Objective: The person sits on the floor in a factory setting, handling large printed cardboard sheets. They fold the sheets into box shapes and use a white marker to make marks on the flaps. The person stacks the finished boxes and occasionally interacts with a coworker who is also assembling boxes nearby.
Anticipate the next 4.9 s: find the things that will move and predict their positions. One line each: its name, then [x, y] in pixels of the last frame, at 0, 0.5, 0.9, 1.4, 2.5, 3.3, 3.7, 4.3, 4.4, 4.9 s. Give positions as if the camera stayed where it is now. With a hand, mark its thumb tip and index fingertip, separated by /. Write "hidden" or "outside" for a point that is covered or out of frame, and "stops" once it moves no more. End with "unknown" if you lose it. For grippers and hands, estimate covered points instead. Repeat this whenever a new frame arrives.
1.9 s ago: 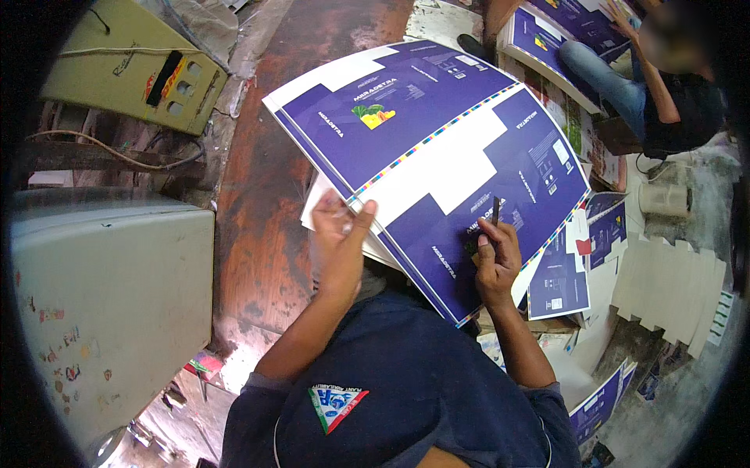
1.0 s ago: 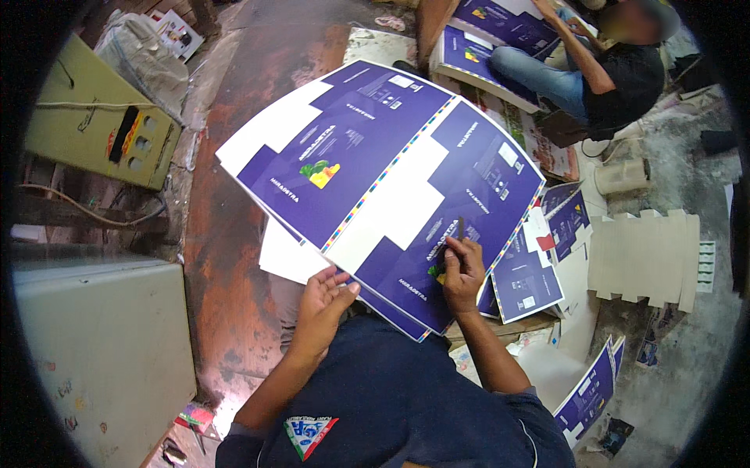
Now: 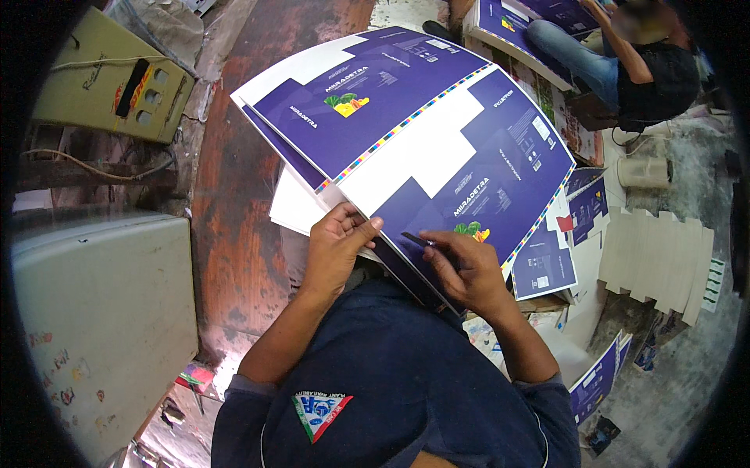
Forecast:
large purple and white printed cardboard sheets: [416, 152] [414, 151] [413, 149] [414, 156] [414, 154] [417, 147] [415, 147] [415, 141] [415, 134] [436, 131]
thin metal cutter blade: [417, 241] [398, 238] [395, 240] hidden [435, 267] hidden hidden hidden hidden hidden
left hand: [379, 220]/[374, 210] [381, 222]/[376, 211] [382, 222]/[375, 211] [383, 222]/[375, 209] [399, 242]/[391, 214] [314, 161]/[313, 148] [298, 149]/[297, 131] [339, 215]/[334, 161] [349, 223]/[342, 173] [327, 195]/[328, 179]
right hand: [435, 253]/[428, 234] [418, 254]/[408, 236] [415, 258]/[404, 240] [445, 301]/[443, 290] [439, 278]/[438, 260] [450, 281]/[447, 267] [454, 282]/[452, 269] [451, 286]/[450, 273] [450, 288]/[449, 274] [443, 293]/[443, 273]

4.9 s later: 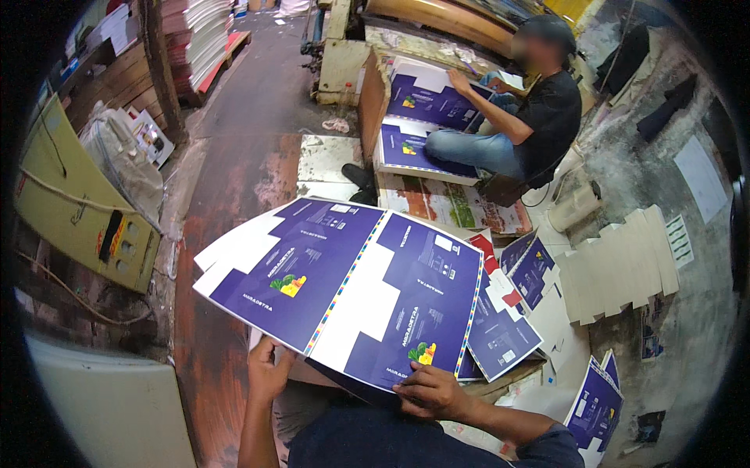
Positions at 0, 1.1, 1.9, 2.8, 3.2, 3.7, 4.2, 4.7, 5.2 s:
large purple and white printed cardboard sheets: [361, 287] [358, 286] [347, 276] [347, 275] [353, 276] [348, 280] [349, 276] [350, 270] [338, 271]
thin metal cutter blade: hidden [445, 111] [406, 156] [385, 166] [392, 160] [404, 162] stops
left hand: [294, 351]/[292, 340] [282, 340]/[265, 318] [263, 346]/[258, 330] [268, 344]/[263, 330] [265, 344]/[259, 327] [261, 345]/[258, 330] [260, 344]/[258, 330] [256, 343]/[257, 330] [249, 350]/[248, 338]
right hand: [403, 402]/[396, 388] [433, 139]/[431, 120] [400, 169]/[399, 158] [402, 172]/[408, 169] [400, 171]/[407, 169] [403, 171]/[426, 173] stops

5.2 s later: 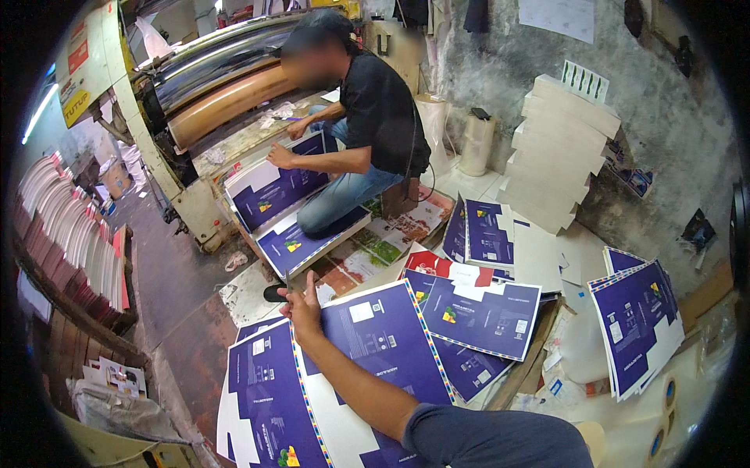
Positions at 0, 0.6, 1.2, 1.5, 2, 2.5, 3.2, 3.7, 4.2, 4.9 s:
thin metal cutter blade: [288, 283] [287, 284] [283, 240] [226, 286] [252, 374] [254, 373] [234, 384] [234, 418] [236, 405] [237, 406]
right hand: [290, 296]/[311, 274] [289, 296]/[308, 273] [282, 255]/[309, 232] [241, 300]/[239, 272] [263, 381]/[251, 371] [263, 379]/[252, 367] [244, 390]/[236, 383] [245, 414]/[230, 409] [246, 406]/[238, 405] [247, 406]/[239, 404]

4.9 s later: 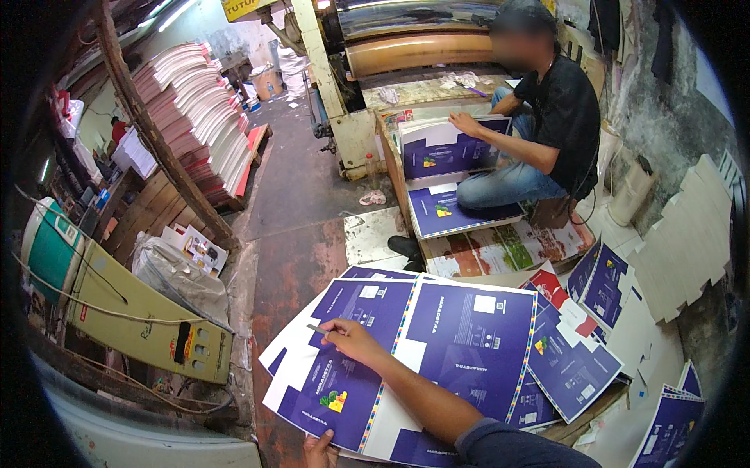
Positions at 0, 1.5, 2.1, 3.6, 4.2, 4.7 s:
thin metal cutter blade: [318, 329] [323, 328] [319, 327] [327, 317] [337, 305] [322, 326]
right hand: [328, 334]/[321, 329] [331, 334]/[325, 328] [330, 334]/[322, 329] [336, 321]/[332, 309] [341, 312]/[345, 288] [331, 333]/[325, 323]

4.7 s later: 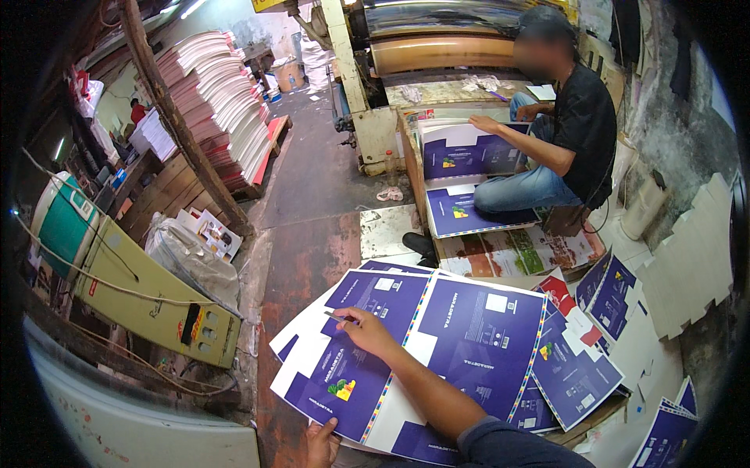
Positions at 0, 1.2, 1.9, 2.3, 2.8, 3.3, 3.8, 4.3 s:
thin metal cutter blade: [334, 316] [348, 294] stops
right hand: [343, 323]/[337, 313] [356, 304]/[351, 295] stops

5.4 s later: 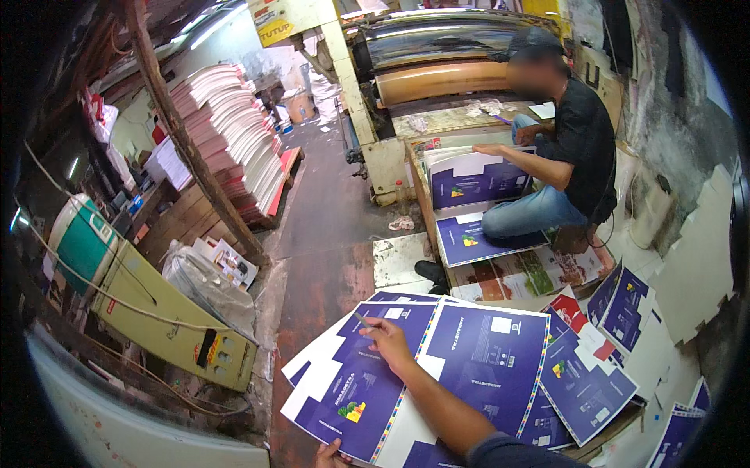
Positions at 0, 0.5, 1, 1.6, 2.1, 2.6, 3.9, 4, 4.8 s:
large purple and white printed cardboard sheets: [417, 380] [427, 382] [427, 382] [427, 382] [427, 382] [427, 382] [412, 393] stops
thin metal cutter blade: [362, 319] [362, 321] [359, 324] [356, 327] [346, 337] hidden [340, 338] [336, 336] [331, 318]
left hand: [338, 439]/[335, 434] [308, 424]/[292, 412] [470, 268]/[444, 229] [444, 362]/[441, 339] [438, 367]/[430, 346] [420, 230]/[392, 198] [292, 356]/[286, 363] [288, 357]/[283, 362] [275, 396]/[273, 397]
right hand: [369, 329]/[365, 321] [368, 330]/[364, 323] [366, 326]/[364, 317] [359, 334]/[356, 324] [351, 345]/[350, 334] [355, 339]/[352, 332] [347, 345]/[342, 339] [343, 345]/[339, 338] [330, 327]/[327, 311]

